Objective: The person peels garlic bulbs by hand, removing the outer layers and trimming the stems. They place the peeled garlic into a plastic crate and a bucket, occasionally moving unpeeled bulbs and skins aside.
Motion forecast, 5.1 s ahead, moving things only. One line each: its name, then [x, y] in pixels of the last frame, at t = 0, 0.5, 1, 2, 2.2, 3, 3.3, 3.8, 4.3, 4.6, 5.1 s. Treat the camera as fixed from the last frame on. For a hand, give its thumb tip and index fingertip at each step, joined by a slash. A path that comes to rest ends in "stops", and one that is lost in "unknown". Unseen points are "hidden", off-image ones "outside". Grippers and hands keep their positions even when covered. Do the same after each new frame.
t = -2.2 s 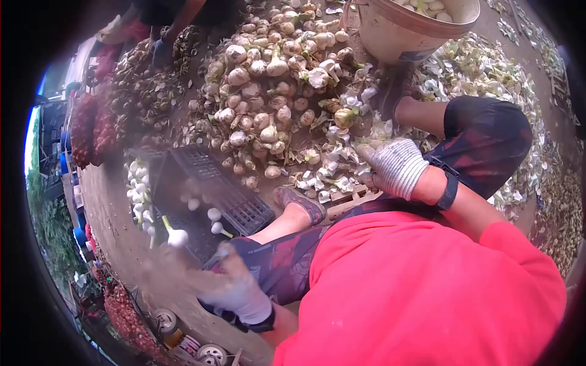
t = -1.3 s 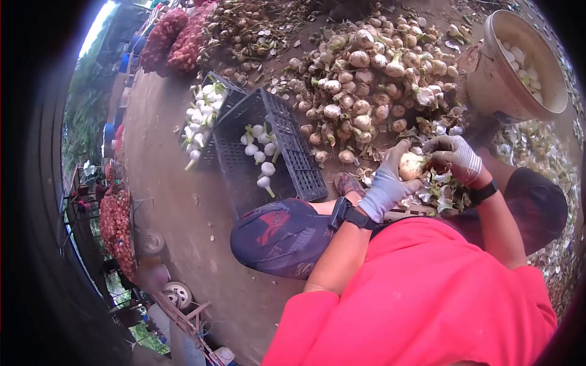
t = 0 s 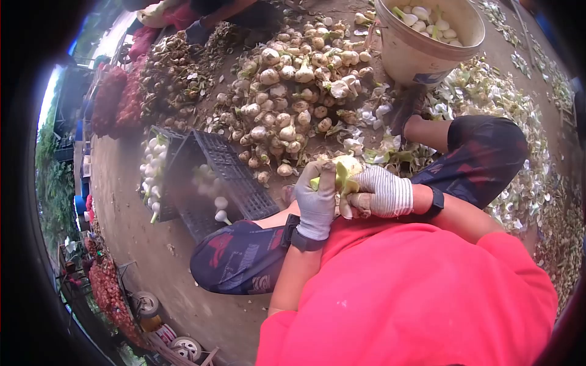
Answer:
garlic bulb with green stem: [342, 172] [318, 164] [350, 194] [182, 213] [200, 191] [182, 198] [181, 212] [149, 208] outside hidden hidden
garlic bulb with green stem: hidden hidden hidden hidden hidden [328, 155] [317, 149] [323, 144] [364, 113] [327, 140] [336, 167]
left hand: [332, 165]/[331, 168] [300, 148]/[311, 163] [334, 196]/[333, 197] [177, 220]/[171, 219] [205, 190]/[196, 187] [176, 209]/[176, 205] [174, 221]/[176, 217] [138, 226]/[138, 219] [331, 53]/[286, 22] [344, 145]/[317, 117] [342, 177]/[325, 135]
right hand: [352, 201]/[348, 209] [338, 185]/[327, 152] [340, 162]/[341, 157] [332, 139]/[319, 127] [331, 144]/[316, 133] [322, 159]/[318, 147] [309, 154]/[307, 138] [331, 155]/[315, 122] [381, 136]/[382, 91] [370, 119]/[359, 102] [358, 156]/[357, 163]

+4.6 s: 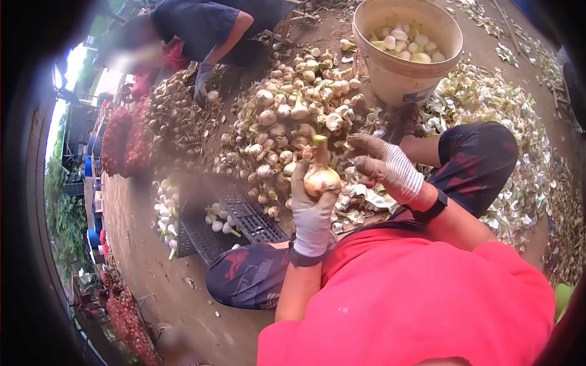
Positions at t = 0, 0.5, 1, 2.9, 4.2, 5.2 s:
garlic bulb with green stem: [321, 180] [334, 205] [344, 207] [202, 250] [224, 236] [224, 236]
left hand: [334, 186]/[309, 163] [338, 212]/[317, 179] [318, 194]/[321, 193] [178, 255]/[178, 248] [327, 215]/[295, 191] [311, 218]/[312, 211]
right hand: [352, 162]/[343, 145] [349, 193]/[349, 198] [349, 209]/[348, 216] [361, 167]/[352, 159] [323, 193]/[321, 200] [333, 179]/[335, 171]

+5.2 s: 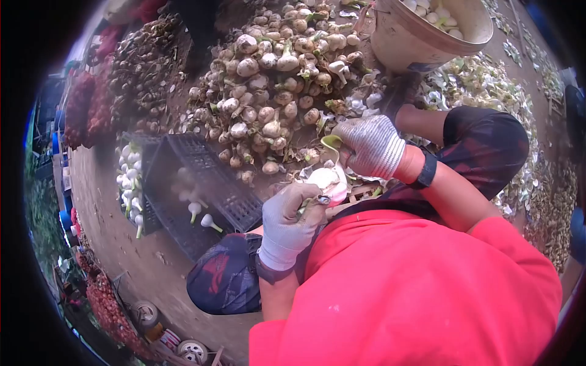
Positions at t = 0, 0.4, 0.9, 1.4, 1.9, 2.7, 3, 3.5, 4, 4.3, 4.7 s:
garlic bulb with green stem: [328, 186] [316, 180] [339, 191] [284, 190] [155, 234] hidden hidden hidden hidden hidden hidden
garlic bulb with green stem: hidden hidden hidden hidden hidden [322, 183] [327, 200] [330, 198] [339, 199] [294, 217] [296, 188]
left hand: [318, 204]/[321, 196] [304, 178]/[302, 176] [331, 187]/[323, 181] [262, 205]/[259, 197] [153, 275]/[140, 264] [336, 191]/[309, 165] [335, 207]/[318, 184] [299, 190]/[340, 187] [335, 188]/[340, 185] [253, 200]/[272, 193] [266, 177]/[289, 171]
right hand: [342, 151]/[345, 142] [349, 193]/[331, 157] [351, 191]/[352, 185] [432, 223]/[426, 222] [350, 120]/[337, 96] [328, 159]/[332, 176] [342, 182]/[340, 195] [357, 191]/[363, 206] [358, 203]/[354, 205] [359, 214]/[356, 215] [351, 182]/[335, 138]

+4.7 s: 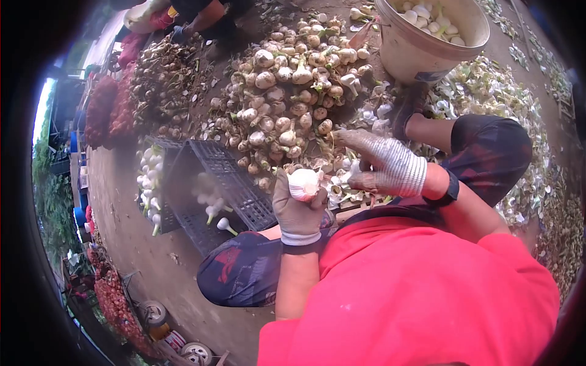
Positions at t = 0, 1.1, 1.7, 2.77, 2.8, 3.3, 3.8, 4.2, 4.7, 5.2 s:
garlic bulb with green stem: [304, 184] [293, 191] [328, 210] [329, 220] [329, 220] [331, 229] [303, 202] [333, 211] stops
garlic bulb with green stem: hidden [317, 168] [332, 188] [338, 187] [338, 186] [345, 211] [295, 174] [334, 180] stops
left hand: [277, 174]/[298, 168] [280, 167]/[281, 161] [339, 201]/[323, 174] [323, 191]/[313, 177] [320, 189]/[309, 179] [318, 208]/[318, 198] [265, 180]/[285, 167] [325, 185]/[316, 173] [324, 181]/[321, 178] [324, 182]/[323, 178]
right hand: [352, 178]/[336, 137] [323, 159]/[315, 157] [339, 173]/[342, 185] [366, 180]/[359, 184] [366, 177]/[357, 181] [358, 187]/[358, 181] [346, 191]/[332, 160] [343, 184]/[332, 180] [339, 190]/[328, 180] [348, 187]/[351, 181]

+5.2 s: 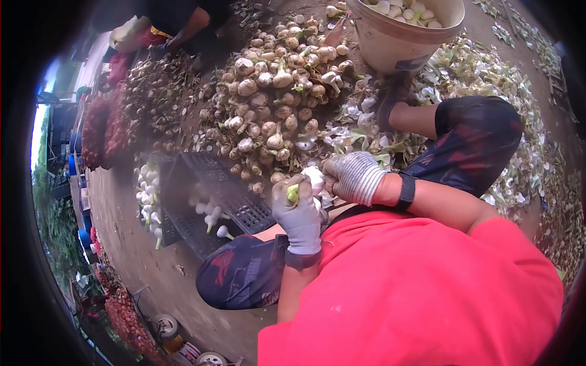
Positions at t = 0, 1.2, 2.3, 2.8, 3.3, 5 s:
garlic bulb with green stem: hidden hidden [304, 120] [310, 167] [312, 191] [240, 212]
left hand: [305, 181]/[303, 177] [348, 177]/[336, 164] [317, 128]/[303, 113] [324, 183]/[305, 148] [308, 187]/[316, 168] [212, 247]/[209, 238]
right hand: [330, 183]/[334, 177] [332, 175]/[311, 148] [328, 99]/[328, 105] [318, 146]/[319, 158] [345, 182]/[335, 181] [381, 156]/[373, 151]

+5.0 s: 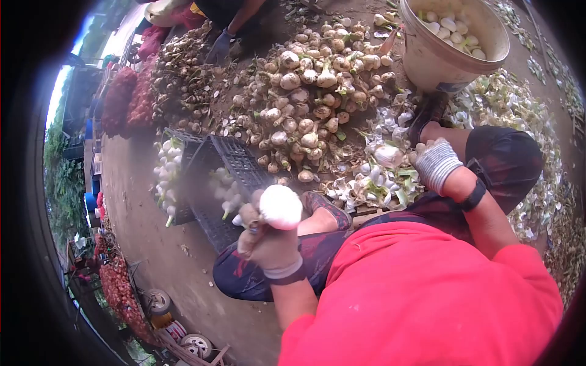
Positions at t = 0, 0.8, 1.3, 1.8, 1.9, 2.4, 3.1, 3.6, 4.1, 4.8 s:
garlic bulb with green stem: hidden [315, 138] [357, 176] [360, 198] [361, 206] [367, 199] [370, 192] [301, 197] [264, 204] hidden
left hand: [246, 238]/[243, 228] [325, 140]/[306, 132] [364, 190]/[350, 158] [366, 210]/[357, 176] [353, 202]/[362, 178] [371, 188]/[364, 186] [353, 189]/[353, 187] [271, 207]/[271, 201] [244, 221]/[242, 212] [290, 141]/[272, 135]
right hand: [419, 173]/[411, 167] [367, 138]/[365, 137] [359, 160]/[363, 176] [376, 186]/[375, 196] [382, 193]/[382, 204] [380, 203]/[381, 203] [377, 184]/[366, 144] [422, 222]/[416, 224] [360, 195]/[351, 176] [368, 167]/[363, 159]

